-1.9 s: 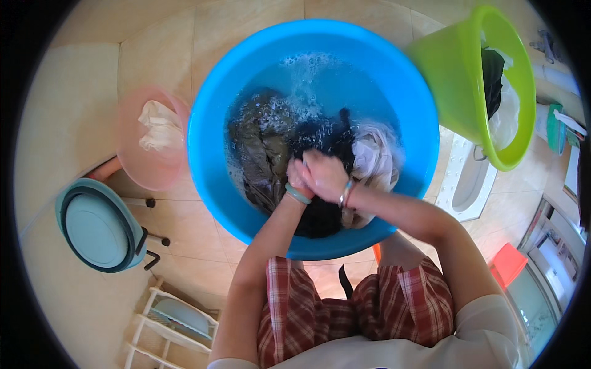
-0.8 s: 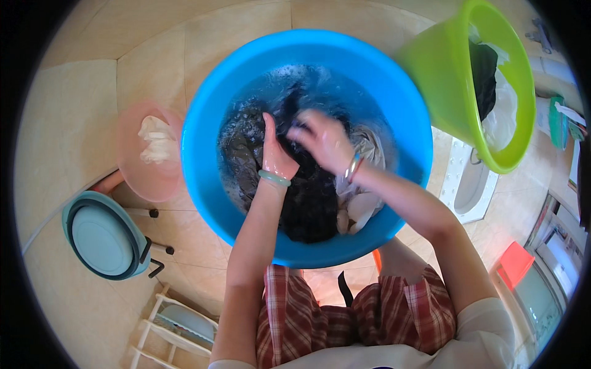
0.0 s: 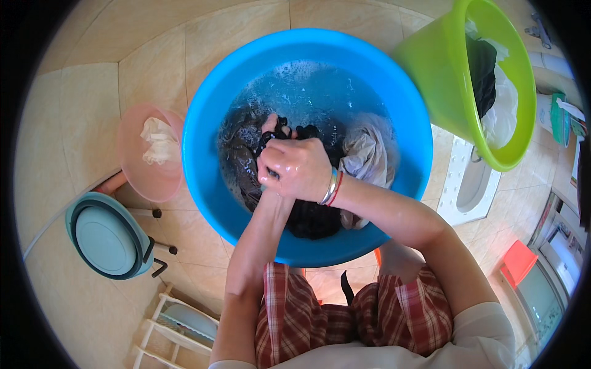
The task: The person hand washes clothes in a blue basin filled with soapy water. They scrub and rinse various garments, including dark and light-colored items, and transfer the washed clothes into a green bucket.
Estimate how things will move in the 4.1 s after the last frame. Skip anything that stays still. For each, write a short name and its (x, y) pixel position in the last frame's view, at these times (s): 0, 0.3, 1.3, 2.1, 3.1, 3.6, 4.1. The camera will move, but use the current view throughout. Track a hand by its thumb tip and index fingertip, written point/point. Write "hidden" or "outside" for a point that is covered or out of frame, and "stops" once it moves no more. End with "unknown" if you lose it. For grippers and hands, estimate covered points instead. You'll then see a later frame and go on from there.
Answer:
small black garment with white tag: (288, 138) (308, 137) (287, 143) (296, 126) (297, 135) (304, 118) (276, 143)
left hand: (271, 133)/(278, 117) (268, 122)/(291, 115) (248, 128)/(275, 117) (258, 120)/(273, 109) (250, 115)/(264, 109) (290, 138)/(278, 106) (260, 115)/(271, 100)
right hand: (264, 165)/(274, 167) (313, 96)/(323, 96) (245, 189)/(258, 188) (319, 93)/(328, 87) (303, 90)/(309, 94) (320, 104)/(326, 84) (256, 231)/(251, 212)

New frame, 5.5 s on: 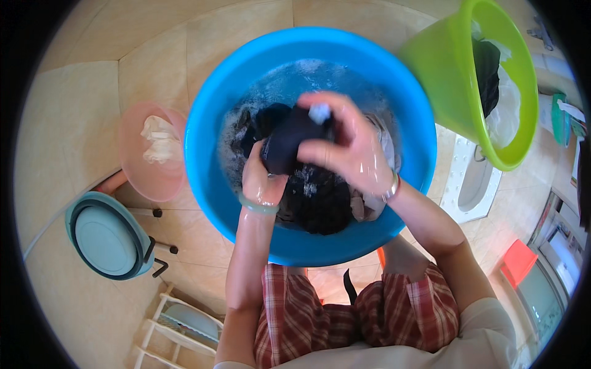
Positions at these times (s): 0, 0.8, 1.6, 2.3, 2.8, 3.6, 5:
small black garment with white tag: (291, 138) (311, 167) (308, 176) (316, 195) (313, 164) (309, 155) (501, 53)
left hand: (264, 138)/(276, 129) (263, 137)/(305, 120) (345, 171)/(331, 164) (370, 238)/(347, 240) (310, 173)/(300, 151) (263, 141)/(277, 124) (332, 163)/(331, 124)
right hand: (302, 153)/(306, 103) (300, 192)/(291, 183) (325, 124)/(311, 135) (287, 175)/(305, 197) (324, 128)/(307, 139) (339, 158)/(336, 132) (372, 160)/(376, 122)

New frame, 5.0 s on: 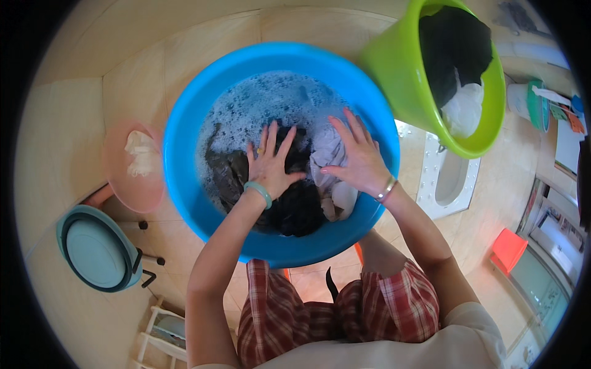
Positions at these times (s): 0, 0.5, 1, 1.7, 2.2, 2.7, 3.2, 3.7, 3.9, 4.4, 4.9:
black T-shirt with pink and teal print: (297, 205) (288, 203) (241, 226) (289, 217) (258, 181) (208, 200) (266, 138) (253, 130) (256, 150) (248, 136) (266, 136)
light grey garment: (332, 171) (329, 183) (283, 197) (304, 160) (319, 178) (313, 195) stops
left hand: (298, 167)/(293, 130) (280, 201)/(281, 185) (272, 187)/(268, 159) (311, 205)/(312, 180) (254, 194)/(243, 187) (153, 234)/(149, 192) (244, 148)/(211, 121) (233, 120)/(247, 110) (230, 122)/(261, 116) (229, 134)/(249, 124) (229, 130)/(233, 127)
right hand: (333, 160)/(334, 125) (359, 192)/(346, 155) (313, 216)/(286, 165) (308, 148)/(306, 117) (330, 195)/(327, 184) (288, 189)/(277, 167) (295, 120)/(312, 91) (250, 160)/(251, 144) (240, 230)/(240, 216) (226, 176)/(236, 172) (289, 103)/(298, 94)

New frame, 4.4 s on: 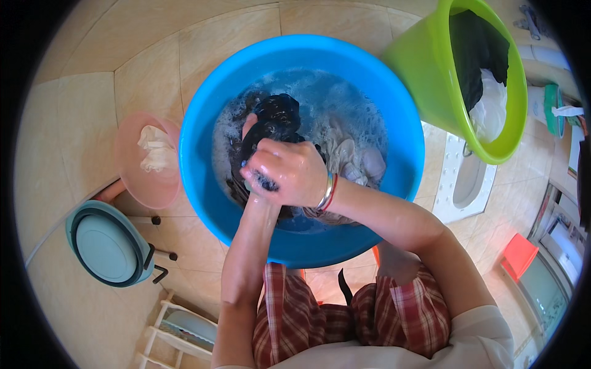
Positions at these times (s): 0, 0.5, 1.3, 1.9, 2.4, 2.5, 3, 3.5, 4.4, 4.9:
black T-shirt with pink and teal print: (277, 134) (292, 133) (281, 142) (307, 151) (301, 135) (286, 144) (295, 139) (292, 153) (267, 143) (273, 149)
left hand: (250, 129)/(272, 119) (251, 126)/(254, 122) (252, 129)/(274, 122) (267, 129)/(278, 126) (258, 124)/(259, 116) (259, 128)/(263, 114) (248, 123)/(273, 119) (235, 134)/(250, 141) (264, 179)/(265, 164) (256, 126)/(300, 123)
right hand: (249, 175)/(260, 170) (313, 99)/(322, 90) (245, 213)/(250, 199) (292, 113)/(301, 111) (304, 110)/(306, 99) (279, 143)/(283, 133) (237, 201)/(253, 195) (302, 107)/(312, 109) (307, 131)/(300, 103) (284, 224)/(285, 207)

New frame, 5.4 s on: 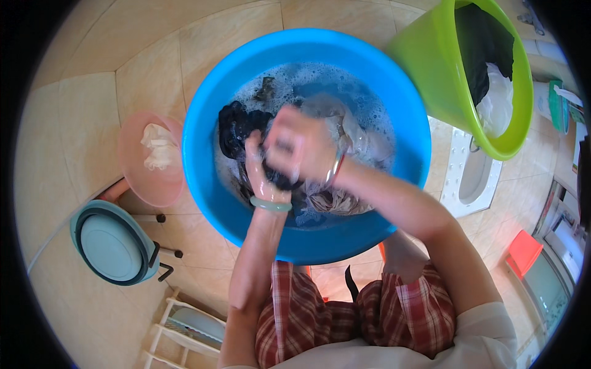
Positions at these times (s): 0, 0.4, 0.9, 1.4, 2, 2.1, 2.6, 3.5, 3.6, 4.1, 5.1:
black T-shirt with pink and teal print: (259, 143) (273, 120) (276, 141) (252, 142) (282, 113) (270, 120) (265, 126) (313, 149) (313, 151) (312, 151) (291, 130)
left hand: (254, 133)/(271, 127) (264, 124)/(275, 116) (262, 116)/(270, 98) (243, 136)/(257, 124) (265, 111)/(274, 98) (275, 111)/(275, 98) (254, 139)/(255, 120) (258, 187)/(248, 156) (259, 196)/(255, 163) (243, 160)/(236, 147) (322, 169)/(315, 168)
right hand: (274, 148)/(282, 141) (335, 112)/(334, 97) (277, 232)/(272, 220) (264, 148)/(270, 144) (327, 103)/(334, 95) (303, 139)/(309, 127) (250, 179)/(262, 174) (392, 107)/(388, 101) (390, 115)/(386, 106) (409, 130)/(394, 110) (336, 162)/(334, 152)

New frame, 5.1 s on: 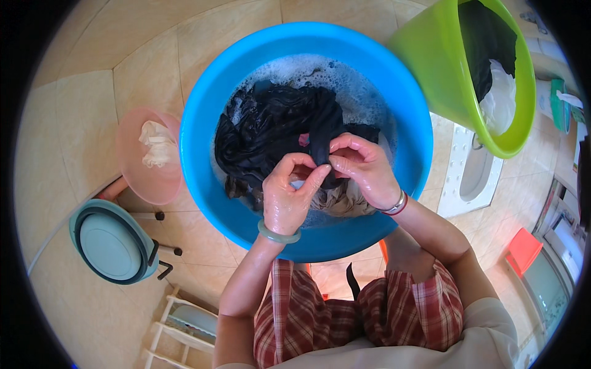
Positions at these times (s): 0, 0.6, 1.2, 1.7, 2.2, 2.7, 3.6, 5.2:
black T-shirt with pink and teal print: (286, 127) (286, 132) (288, 136) (304, 139) (298, 131) (299, 139) (328, 177) (308, 174)
left hand: (318, 167)/(312, 166) (266, 154)/(274, 157) (275, 167)/(281, 166) (305, 174)/(304, 164) (269, 166)/(263, 167) (289, 160)/(270, 148) (304, 179)/(309, 153) (290, 142)/(279, 148)
right hand: (333, 160)/(330, 149) (369, 132)/(373, 132) (377, 130)/(372, 139) (409, 121)/(409, 129) (376, 125)/(380, 123) (361, 159)/(359, 156) (389, 256)/(360, 192) (323, 140)/(335, 140)

